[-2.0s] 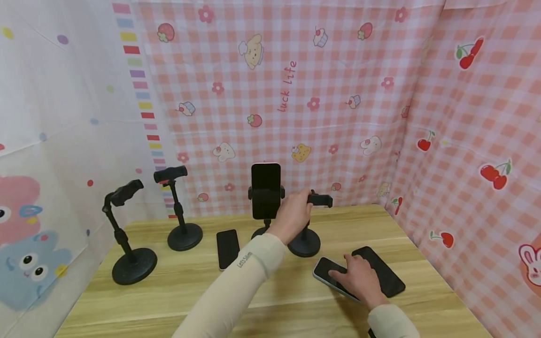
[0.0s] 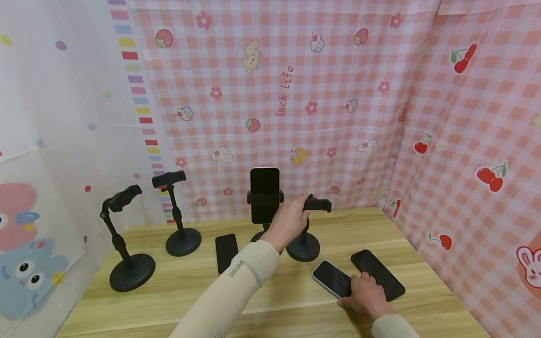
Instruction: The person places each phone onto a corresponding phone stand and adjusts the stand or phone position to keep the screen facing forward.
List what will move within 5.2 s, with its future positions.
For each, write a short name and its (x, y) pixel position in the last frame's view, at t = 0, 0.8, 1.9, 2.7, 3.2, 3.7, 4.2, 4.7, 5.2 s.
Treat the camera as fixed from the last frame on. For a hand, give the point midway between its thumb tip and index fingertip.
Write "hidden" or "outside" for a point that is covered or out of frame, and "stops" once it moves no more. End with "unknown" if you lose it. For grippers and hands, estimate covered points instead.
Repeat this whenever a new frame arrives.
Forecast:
phone with light blue edges: (336, 281) (337, 282) (335, 282) (330, 276) (329, 267) (332, 259) (334, 252) (333, 246) (331, 241)
right hand: (341, 289) (342, 291) (337, 293) (331, 288) (330, 279) (330, 266) (331, 259) (329, 255) (327, 248)

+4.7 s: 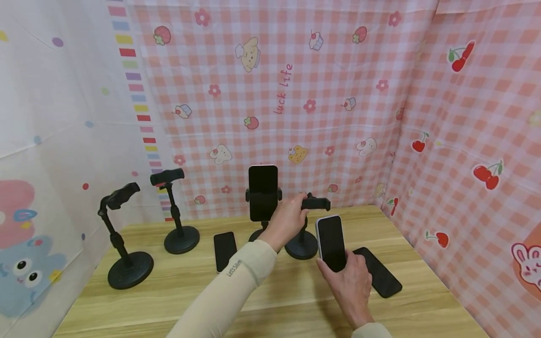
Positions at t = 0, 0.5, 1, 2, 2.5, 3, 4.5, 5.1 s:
phone with light blue edges: (331, 244) (329, 238) (328, 231) (320, 211) (318, 207) (319, 206) (322, 203) (322, 202)
right hand: (327, 252) (325, 246) (322, 239) (314, 219) (313, 215) (313, 214) (316, 211) (316, 211)

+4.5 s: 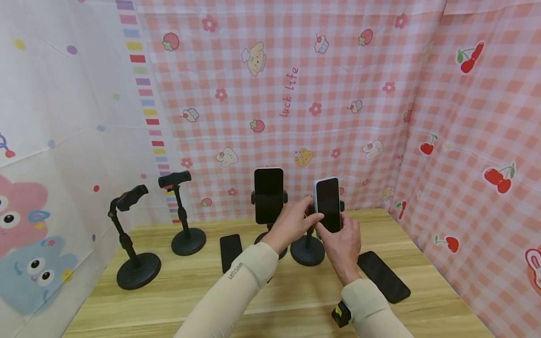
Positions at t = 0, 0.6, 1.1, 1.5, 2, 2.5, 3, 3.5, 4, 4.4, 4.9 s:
left hand: (316, 212) (314, 209) (310, 201) (308, 200) (307, 199) (305, 199) (304, 200) (304, 199) (303, 201) (303, 210) (304, 222)
right hand: (321, 214) (321, 214) (321, 213) (320, 214) (319, 213) (331, 199) (326, 198) (325, 198) (324, 199) (325, 199) (327, 207)

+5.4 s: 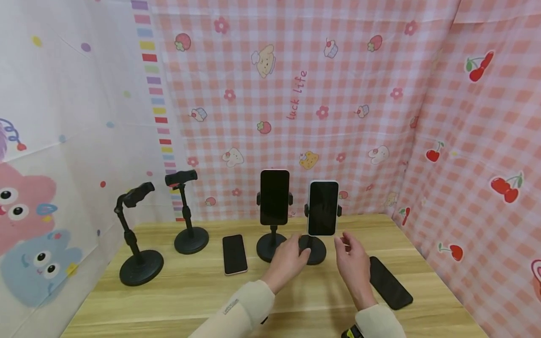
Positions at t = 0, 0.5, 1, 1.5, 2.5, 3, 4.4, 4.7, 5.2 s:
left hand: (303, 237) (289, 271) (271, 296) (241, 289) (182, 274) (143, 264) (138, 237) stops
right hand: (335, 231) (325, 255) (320, 271) (317, 282) (317, 286) (316, 287) (324, 306) stops

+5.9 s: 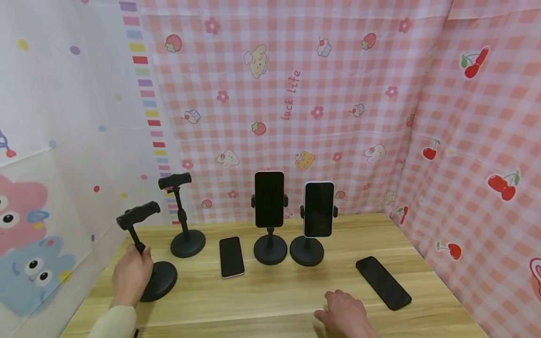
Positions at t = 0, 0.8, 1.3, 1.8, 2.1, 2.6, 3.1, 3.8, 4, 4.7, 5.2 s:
black phone stand: (142, 253) (174, 262) (201, 270) (224, 274) (239, 271) (259, 265) (267, 258) stops
left hand: (149, 248) (181, 254) (207, 261) (228, 261) (243, 258) (261, 250) (268, 244) (270, 245) (270, 246) stops

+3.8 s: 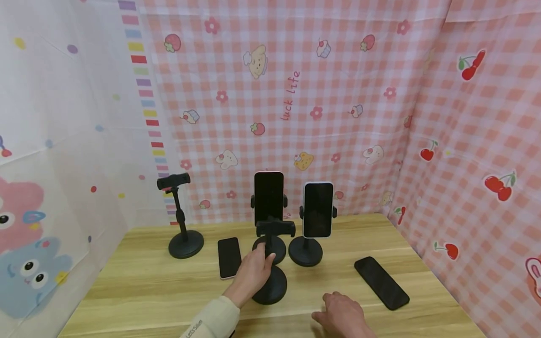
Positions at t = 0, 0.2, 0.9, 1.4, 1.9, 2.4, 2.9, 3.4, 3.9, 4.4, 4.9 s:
left hand: (270, 246) (270, 246) (269, 247) (269, 250) (268, 251) (266, 261) (250, 266) (228, 274) (206, 283) (193, 289) (189, 294)
right hand: (316, 306) (316, 306) (315, 306) (318, 306) (318, 305) (316, 303) (309, 298) (297, 296) (275, 293) (252, 283) (235, 274)

